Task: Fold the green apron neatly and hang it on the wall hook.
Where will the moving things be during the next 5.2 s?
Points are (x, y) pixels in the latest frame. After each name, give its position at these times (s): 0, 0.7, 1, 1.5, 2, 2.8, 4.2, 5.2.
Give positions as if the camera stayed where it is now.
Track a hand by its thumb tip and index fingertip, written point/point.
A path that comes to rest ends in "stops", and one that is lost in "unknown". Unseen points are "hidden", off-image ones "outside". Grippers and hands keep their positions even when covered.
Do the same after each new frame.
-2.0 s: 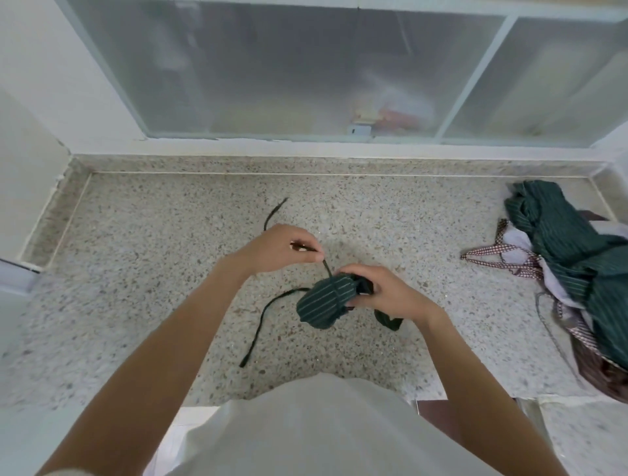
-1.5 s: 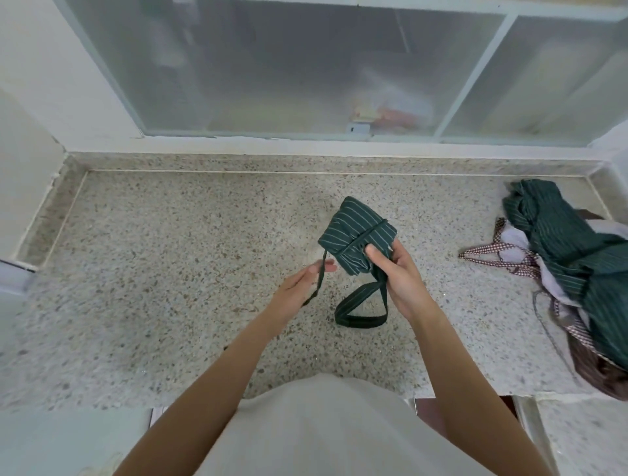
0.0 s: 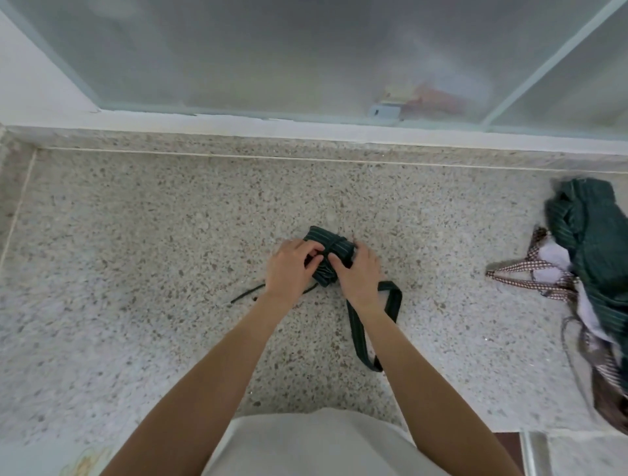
green striped apron: (328, 254) (307, 256) (308, 261) (296, 286) (290, 298) (296, 301) (280, 305) (283, 310)
left hand: (321, 256)/(320, 248) (300, 293)/(297, 286) (274, 280)/(269, 279) (282, 264)/(276, 261) (258, 293)/(262, 266) (280, 293)/(280, 289) (246, 325)/(247, 320) (248, 317)/(252, 296)
right hand: (330, 254)/(352, 244) (311, 273)/(315, 263) (315, 272)/(312, 262) (285, 268)/(288, 266) (280, 282)/(284, 293) (285, 295)/(279, 293) (284, 295)/(284, 285) (332, 325)/(338, 312)

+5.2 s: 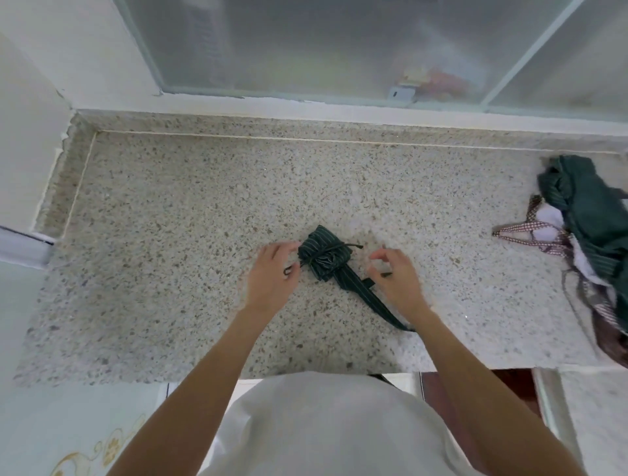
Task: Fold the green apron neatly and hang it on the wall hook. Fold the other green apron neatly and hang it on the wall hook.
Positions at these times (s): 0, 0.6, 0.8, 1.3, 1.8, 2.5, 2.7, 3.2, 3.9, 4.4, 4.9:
green striped apron: (325, 253) (337, 266) (417, 331) outside outside outside outside outside outside outside outside
left hand: (296, 259)/(298, 243) (405, 318)/(402, 307) (493, 334)/(507, 337) outside unknown
right hand: (366, 269)/(370, 260) (451, 356)/(456, 345) (542, 378)/(556, 366) outside unknown

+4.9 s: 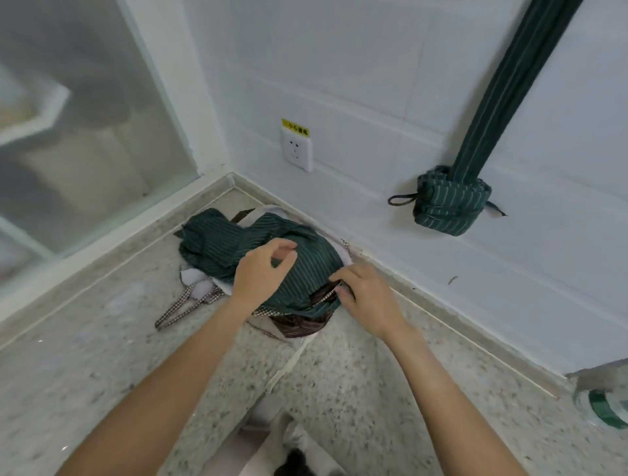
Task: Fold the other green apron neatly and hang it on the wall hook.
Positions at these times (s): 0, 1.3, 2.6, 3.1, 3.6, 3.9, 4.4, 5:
green striped apron: (275, 257) (220, 225) hidden hidden hidden hidden hidden outside
left hand: (294, 251)/(296, 245) (221, 247)/(219, 238) outside unknown
right hand: (338, 282)/(331, 277) (266, 251)/(262, 241) outside outside outside outside outside outside

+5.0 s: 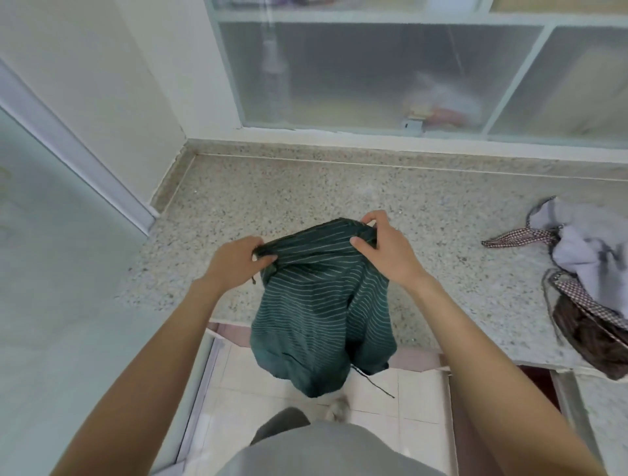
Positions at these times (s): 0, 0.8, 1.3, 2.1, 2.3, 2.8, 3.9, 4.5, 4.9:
green striped apron: (321, 304) (307, 226) (302, 212) (295, 234) (295, 234) (295, 247) (293, 221) (335, 214) (336, 237)
left hand: (273, 253)/(261, 256) (242, 153)/(228, 155) (250, 156)/(252, 148) (264, 180)/(265, 166) (268, 179)/(266, 165) (347, 241)/(349, 220) (371, 244)/(381, 239) (428, 228)/(434, 208) (417, 270)/(404, 247)
right hand: (351, 236)/(360, 224) (372, 141)/(378, 147) (359, 141)/(366, 144) (326, 186)/(339, 173) (334, 181)/(343, 174) (402, 277)/(417, 277) (396, 255)/(390, 257) (490, 224)/(484, 215) (426, 291)/(436, 273)

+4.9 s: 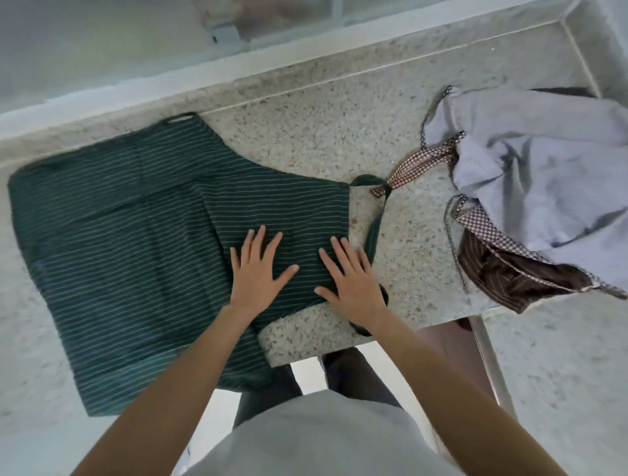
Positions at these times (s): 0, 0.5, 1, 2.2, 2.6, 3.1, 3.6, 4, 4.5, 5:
green striped apron: (172, 255) (172, 255) (172, 255) (165, 269) (169, 264) (165, 262) (165, 280) (164, 285) (146, 299) (155, 290)
left hand: (297, 265)/(278, 233) (251, 304)/(245, 275) (51, 354)/(60, 344) (70, 284)/(62, 261) (47, 291)/(48, 281) (104, 375)/(107, 359) (125, 403)/(117, 383) (143, 402)/(126, 389) (91, 417)/(81, 413) (125, 429)/(121, 405)
right hand: (316, 285)/(326, 251) (333, 270)/(329, 238) (116, 367)/(113, 337) (109, 371)/(124, 333) (171, 329)/(150, 306) (135, 386)/(140, 354) (139, 385)/(142, 361) (153, 393)/(157, 373) (140, 400)/(147, 393) (174, 401)/(169, 370)

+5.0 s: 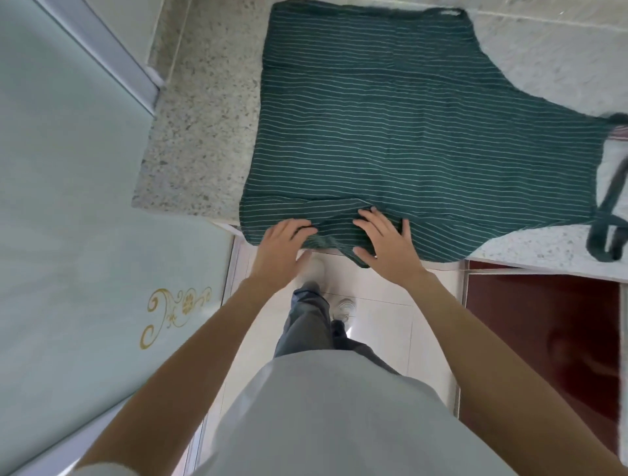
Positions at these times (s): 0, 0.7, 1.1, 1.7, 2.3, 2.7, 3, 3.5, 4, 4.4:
green striped apron: (392, 137) (396, 137) (414, 140) (429, 149) (427, 116) (400, 70) (381, 106) (380, 106) (381, 104) (388, 91)
left hand: (311, 249)/(313, 229) (370, 245)/(345, 210) (355, 227)/(354, 222) (281, 228)/(290, 222) (280, 61)/(280, 54) outside (297, 38)/(299, 38) (299, 39)/(296, 38) (299, 28)/(292, 31) (333, 24)/(333, 17)
right hand: (355, 246)/(356, 220) (389, 233)/(386, 227) (363, 243)/(380, 224) (477, 260)/(469, 250) (525, 60)/(524, 62) outside (457, 41)/(439, 40) (443, 39)/(440, 14) (456, 25)/(458, 31) (471, 41)/(484, 26)

